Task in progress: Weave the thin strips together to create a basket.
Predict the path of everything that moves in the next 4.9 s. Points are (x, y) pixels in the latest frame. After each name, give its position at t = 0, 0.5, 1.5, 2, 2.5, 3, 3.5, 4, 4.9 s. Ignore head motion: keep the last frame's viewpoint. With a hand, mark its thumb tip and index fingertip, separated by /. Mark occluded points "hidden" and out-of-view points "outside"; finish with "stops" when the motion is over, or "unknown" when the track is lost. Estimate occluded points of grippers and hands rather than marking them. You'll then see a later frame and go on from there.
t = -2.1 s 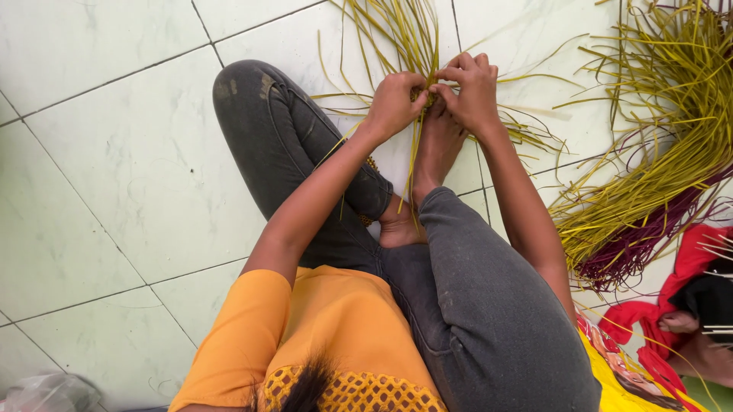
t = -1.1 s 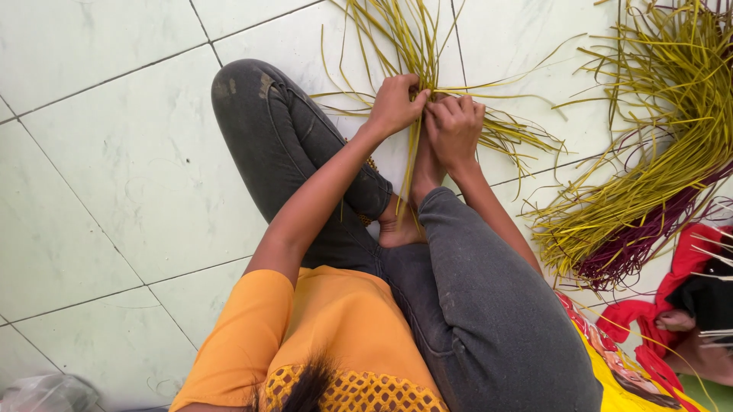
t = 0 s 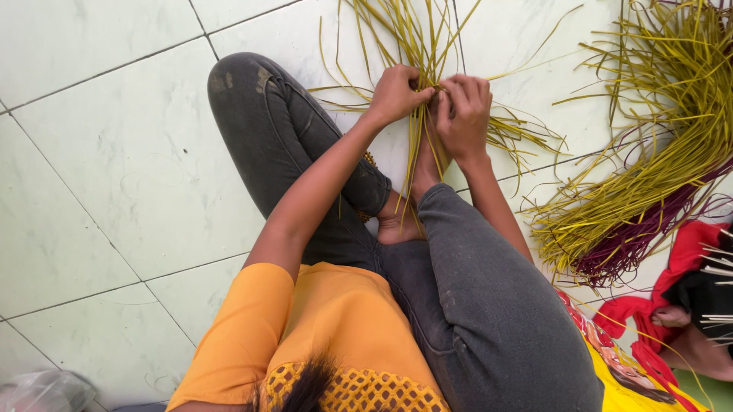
partly woven bundle of yellow-green strips: (432, 85) (438, 78) (447, 74) (451, 59) (442, 68) (446, 71) (443, 72) (447, 82) (427, 82)
left hand: (431, 90)/(407, 93) (439, 73)/(425, 83) (453, 75)/(448, 74) (438, 46)/(423, 40) outside (428, 54)/(425, 53) (429, 67)/(426, 74) (437, 81)/(435, 85) (411, 88)/(415, 85)
right hand: (440, 94)/(439, 83) (405, 110)/(451, 74) (453, 124)/(512, 46) (443, 79)/(447, 75) (443, 91)/(447, 74) (445, 93)/(451, 88) (520, 139)/(522, 131) (450, 94)/(457, 94) (425, 122)/(441, 125)

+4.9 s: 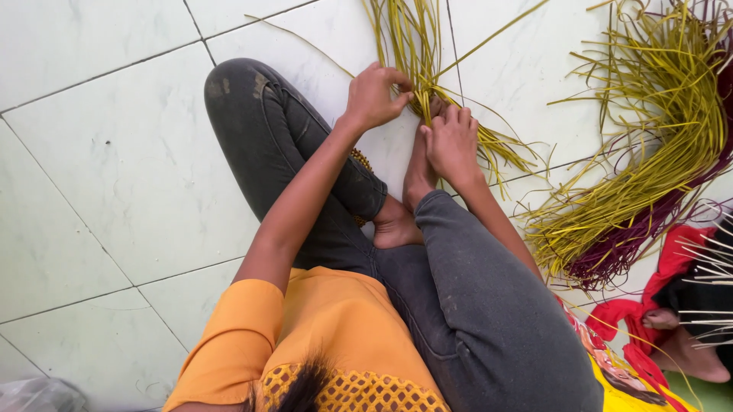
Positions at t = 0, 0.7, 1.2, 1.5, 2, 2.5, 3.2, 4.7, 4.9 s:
partly woven bundle of yellow-green strips: (425, 87) (426, 93) (421, 92) (417, 91) (432, 98) (432, 98) (432, 98) (418, 102) (417, 103)
single thin yellow-green strip: hidden hidden hidden (640, 187) (589, 167) (468, 127) (485, 117) (406, 96) (414, 96)
left hand: (409, 93)/(413, 90) (434, 82)/(411, 93) (428, 82)/(406, 94) (417, 77)/(404, 79) (519, 146)/(526, 132) (450, 135)/(445, 134) (407, 158)/(402, 164) (404, 90)/(400, 77) (414, 98)/(413, 94)
right hand: (423, 126)/(439, 130) (436, 117)/(436, 105) (598, 169)/(593, 171) (661, 180)/(660, 172) (626, 147)/(619, 149) (488, 129)/(479, 121) (582, 73)/(568, 78) (427, 93)/(429, 95) (425, 97)/(428, 99)

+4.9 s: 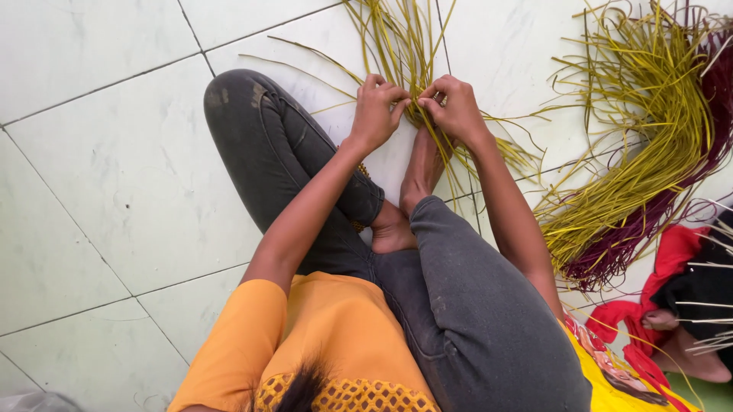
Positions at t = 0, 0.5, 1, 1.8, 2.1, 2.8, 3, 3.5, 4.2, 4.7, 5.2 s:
left hand: (410, 103)/(409, 98) (407, 122)/(406, 122) (409, 114)/(408, 115) (407, 109)/(408, 104) (409, 108)/(413, 105) (412, 109)/(409, 108) (413, 106)/(415, 105) (413, 108)/(417, 107) (417, 111)/(414, 111) (423, 109)/(414, 108) (425, 109)/(413, 109)
right hand: (421, 101)/(424, 103) (421, 121)/(422, 117) (427, 113)/(430, 110) (410, 101)/(407, 100) (411, 106)/(414, 103) (414, 101)/(417, 95) (415, 109)/(418, 105) (417, 108)/(418, 103) (418, 99)/(421, 95) (426, 103)/(423, 103) (430, 111)/(439, 107)

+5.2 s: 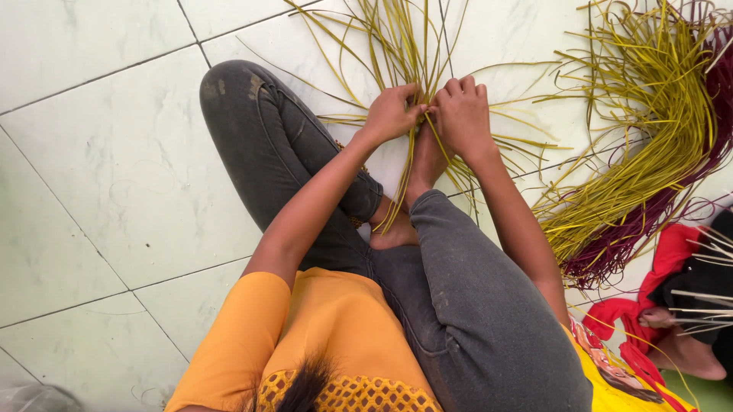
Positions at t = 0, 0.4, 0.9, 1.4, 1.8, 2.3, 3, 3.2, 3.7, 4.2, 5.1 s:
single thin yellow-green strip: hidden hidden hidden (638, 194) (590, 146) (445, 125) (478, 120) (470, 105) (432, 102) (388, 105) hidden
left hand: (425, 108)/(414, 108) (418, 106)/(407, 107) (422, 98)/(412, 106) (421, 96)/(402, 108) (476, 114)/(488, 106) (444, 126)/(437, 125) (391, 151)/(385, 157) (413, 127)/(417, 128) (411, 70)/(401, 77) (326, 61)/(327, 30) (412, 108)/(410, 109)
right hand: (430, 110)/(439, 106) (406, 145)/(413, 144) (664, 151)/(663, 144) (660, 167)/(657, 169) (601, 141)/(602, 136) (456, 129)/(450, 121) (579, 87)/(571, 87) (523, 94)/(522, 70) (452, 108)/(448, 111) (432, 109)/(423, 109) (422, 121)/(417, 109)

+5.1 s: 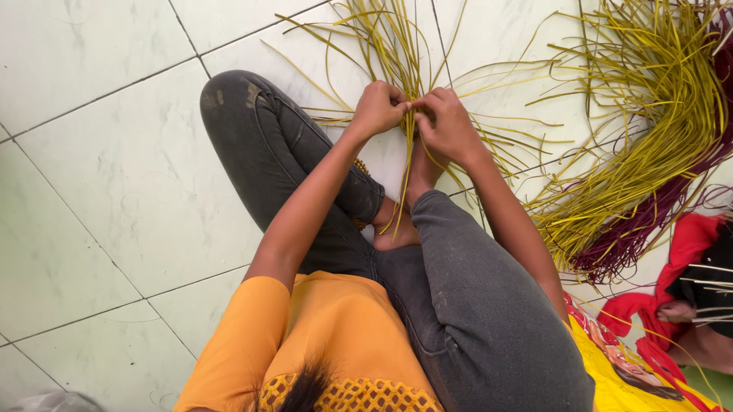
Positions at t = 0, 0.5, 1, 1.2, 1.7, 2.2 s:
right hand: (420, 119)/(414, 107) (417, 101)/(418, 103) (420, 115)/(416, 110) (421, 103)/(421, 102) (420, 111)/(426, 111) (425, 93)/(425, 93)

